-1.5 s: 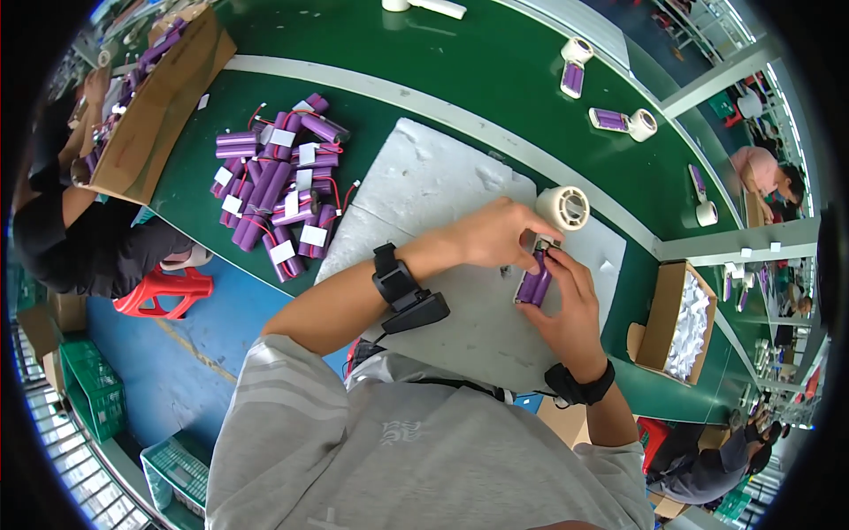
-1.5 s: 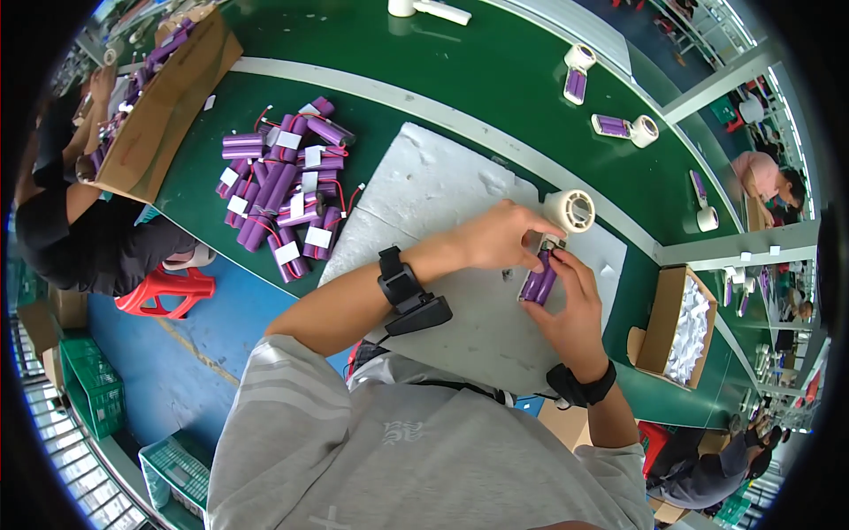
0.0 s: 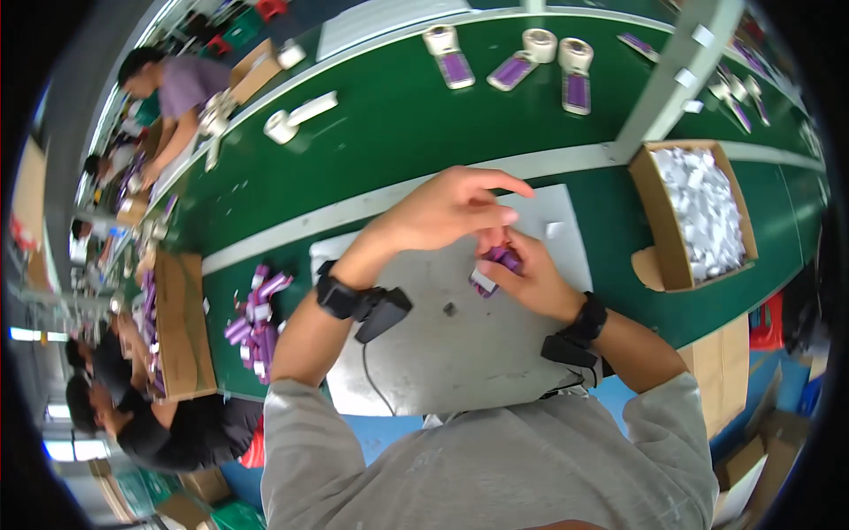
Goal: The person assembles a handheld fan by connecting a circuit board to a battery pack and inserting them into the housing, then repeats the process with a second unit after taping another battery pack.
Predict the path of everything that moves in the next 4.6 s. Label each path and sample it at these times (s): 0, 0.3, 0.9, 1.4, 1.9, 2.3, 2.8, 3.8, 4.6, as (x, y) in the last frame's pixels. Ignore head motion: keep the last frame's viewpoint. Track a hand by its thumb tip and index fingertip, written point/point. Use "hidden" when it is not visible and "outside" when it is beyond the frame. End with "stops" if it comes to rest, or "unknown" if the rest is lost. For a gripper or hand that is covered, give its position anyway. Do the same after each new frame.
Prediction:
cream handheld fan housing: (296, 118) (296, 118) (379, 120) (485, 230) (484, 245) (482, 251) stops
purple battery pack: (496, 269) (500, 294) (517, 288) (539, 283) (518, 272) (517, 283) (513, 282) hidden (524, 270)
small green circuit board: hidden hidden hidden (466, 248) (470, 274) (464, 272) (468, 270) (466, 277) (478, 270)
left hand: (508, 211)/(524, 195) (346, 104)/(343, 69) (383, 121)/(361, 118) (473, 270)/(463, 248) (474, 284)/(478, 264) (455, 289)/(470, 276) (472, 286)/(477, 266) (483, 298)/(481, 282) (474, 275)/(479, 265)
right hand: (482, 264)/(480, 254) (473, 254)/(472, 258) (486, 248)/(481, 258) (493, 250)/(495, 213) (489, 273)/(487, 258) (494, 286)/(490, 280) (488, 288)/(486, 277) (509, 270)/(490, 251) (493, 273)/(491, 267)

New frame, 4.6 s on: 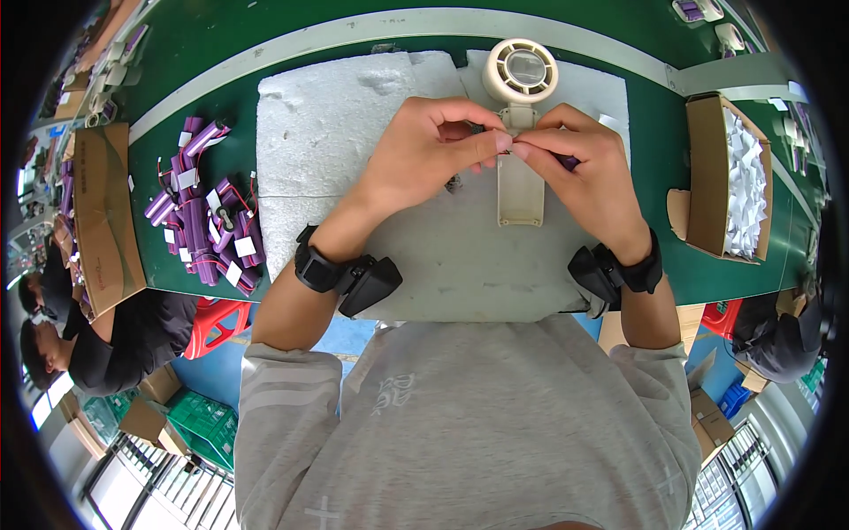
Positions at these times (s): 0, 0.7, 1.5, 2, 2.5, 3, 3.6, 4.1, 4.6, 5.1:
purple battery pack: (566, 160) (570, 157) (571, 162) (569, 155) (565, 155) (567, 165) (561, 160) (562, 160) (560, 160) (572, 202)
small green circuit board: (505, 140) (488, 124) (505, 125) (520, 123) (524, 124) (514, 129) (511, 135) (510, 135) (512, 135) (515, 148)
left hand: (501, 146)/(507, 135) (492, 154)/(494, 114) (493, 150)/(508, 115) (495, 146)/(508, 113) (493, 140)/(507, 118) (499, 151)/(512, 115) (499, 153)/(512, 118) (497, 151)/(513, 114) (497, 150)/(513, 115) (498, 145)/(528, 130)
right hand: (525, 151)/(522, 141) (524, 151)/(522, 141) (524, 151)/(523, 135) (523, 138)/(523, 98) (520, 139)/(520, 101) (520, 136)/(526, 113) (521, 144)/(524, 123) (524, 142)/(524, 122) (526, 142)/(527, 122) (527, 166)/(542, 148)

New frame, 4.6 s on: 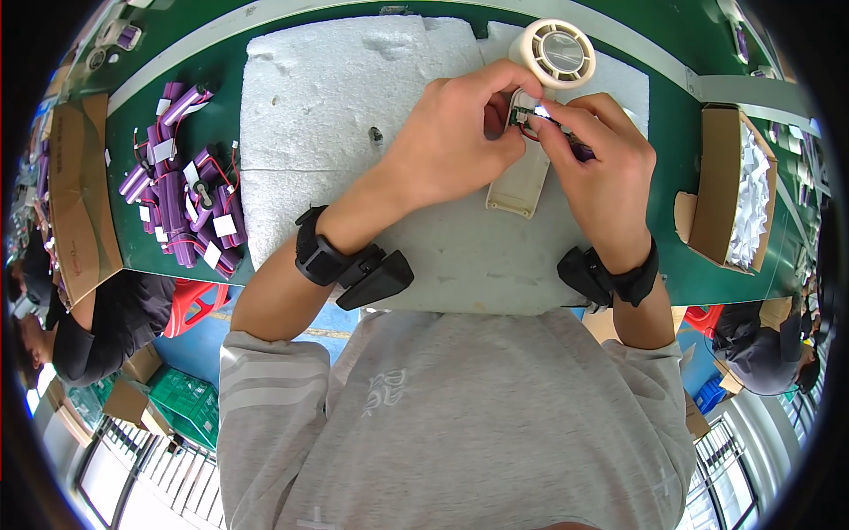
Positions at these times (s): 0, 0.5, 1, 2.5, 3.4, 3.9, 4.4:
cream handheld fan housing: (535, 102) (535, 110) (513, 83) (516, 81) (522, 78) stops
purple battery pack: (581, 150) (586, 194) (576, 121) (579, 129) (571, 174) (525, 158) (528, 151)
small green circuit board: (529, 117) (530, 131) (514, 99) (515, 101) (533, 101) stops
left hand: (511, 131)/(532, 95) (513, 126)/(548, 114) (497, 116)/(525, 89) (497, 117)/(524, 92) (522, 113)/(534, 89) (509, 104)/(529, 89) (508, 107)/(535, 86)
right hand: (544, 126)/(548, 105) (540, 152)/(558, 134) (584, 143)/(595, 110) (701, 130)/(700, 107) (570, 239)/(551, 121) (530, 205)/(524, 115) (535, 192)/(533, 147)

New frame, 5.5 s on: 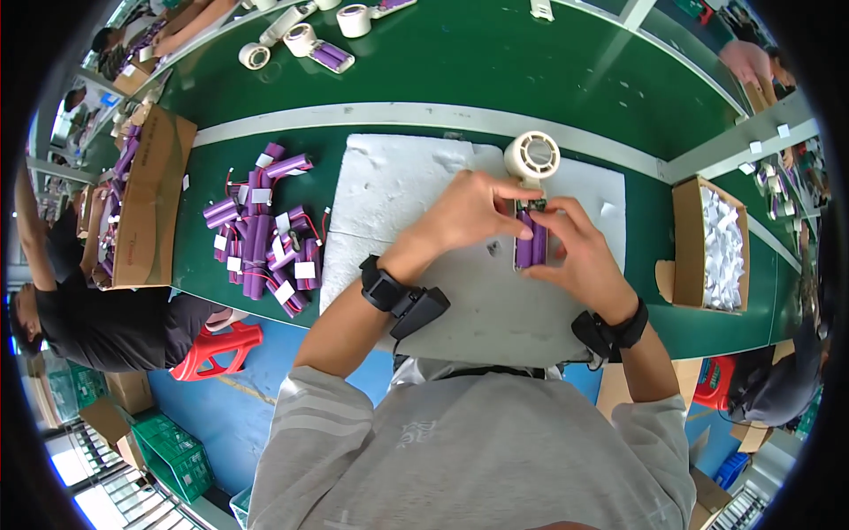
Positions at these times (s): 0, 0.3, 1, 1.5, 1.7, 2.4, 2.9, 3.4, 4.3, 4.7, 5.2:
cream handheld fan housing: (532, 191) (533, 186) (638, 94) stops
purple battery pack: (531, 240) (530, 237) (642, 113) stops
cream handheld fan housing: (292, 17) (292, 17) (292, 17) (292, 17) (292, 17) (292, 17) outside (539, 160) (541, 204) stops
purple battery pack: (288, 166) (288, 166) (298, 146) (306, 132) (477, 192) (563, 245) (565, 242) (594, 214) (564, 240) (560, 247) (566, 253)
left hand: (525, 233)/(538, 195) (525, 234)/(542, 195) (346, 153)/(342, 116) (308, 149)/(310, 125) (452, 191)/(468, 158) (301, 32)/(291, 17) outside (528, 163)/(526, 135) (510, 226)/(527, 215) (500, 226)/(521, 214) (514, 242)/(529, 230)
right hand: (533, 272)/(535, 215) (532, 273)/(535, 217) (558, 155)/(575, 118) (536, 209)/(531, 204) (541, 212)/(518, 206) (541, 235)/(524, 202) (544, 227)/(535, 214) (582, 173)/(579, 181) (536, 230)/(554, 229) (536, 239)/(550, 236) (546, 247)/(553, 243)

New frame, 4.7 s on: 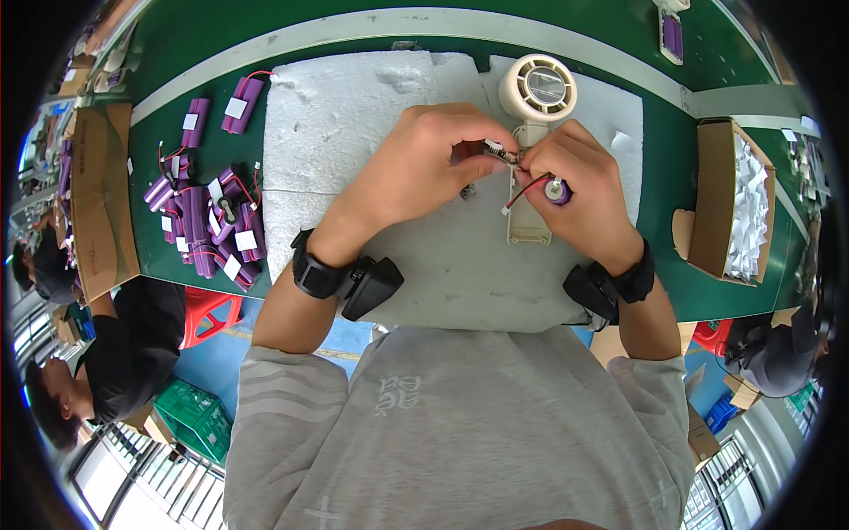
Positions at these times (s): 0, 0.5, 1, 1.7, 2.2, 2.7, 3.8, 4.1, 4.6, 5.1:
purple battery pack: (557, 191) (564, 201) (582, 175) (575, 186) (568, 192) (569, 176) (572, 166) (584, 163) (589, 170) (589, 176)
small green circuit board: (501, 154) (500, 160) (512, 154) (497, 141) (509, 140) (531, 146) (538, 141) (533, 139) (539, 153) (534, 153)
left hand: (477, 161)/(505, 146) (496, 182)/(515, 169) (517, 176)/(514, 160) (501, 166)/(516, 134) (500, 165)/(514, 128) (507, 161)/(524, 123) (509, 159)/(522, 134) (521, 169)/(530, 124) (521, 173)/(530, 134) (520, 171)/(523, 136)
right hand: (526, 177)/(544, 178) (539, 189)/(548, 188) (543, 161)/(549, 152) (528, 170)/(520, 155) (525, 173)/(521, 160) (529, 160)/(537, 127) (530, 153)/(536, 118) (540, 146)/(546, 123) (548, 158)/(549, 138) (546, 158)/(547, 139)

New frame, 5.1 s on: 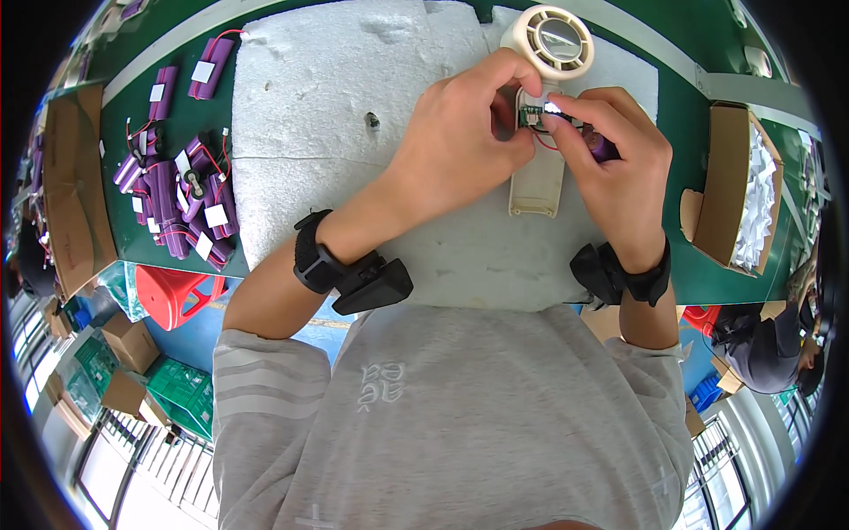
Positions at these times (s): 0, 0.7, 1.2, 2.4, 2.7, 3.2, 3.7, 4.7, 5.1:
purple battery pack: (604, 146) (596, 152) (595, 178) (580, 157) (580, 159) (588, 167) (580, 158) (549, 198) (543, 179)
left hand: (524, 135)/(529, 96) (522, 129)/(537, 100) (521, 131)/(552, 119) (514, 136)/(551, 117) (511, 133)/(549, 115) (514, 139)/(546, 119) (508, 127)/(542, 104) (523, 132)/(548, 108) (525, 125)/(549, 107)
right hand: (554, 122)/(557, 101) (558, 125)/(558, 102) (568, 182)/(567, 129) (603, 201)/(607, 198) (602, 192)/(607, 189) (650, 170)/(661, 156) (578, 175)/(585, 121) (556, 247)/(551, 156) (548, 220)/(542, 150)

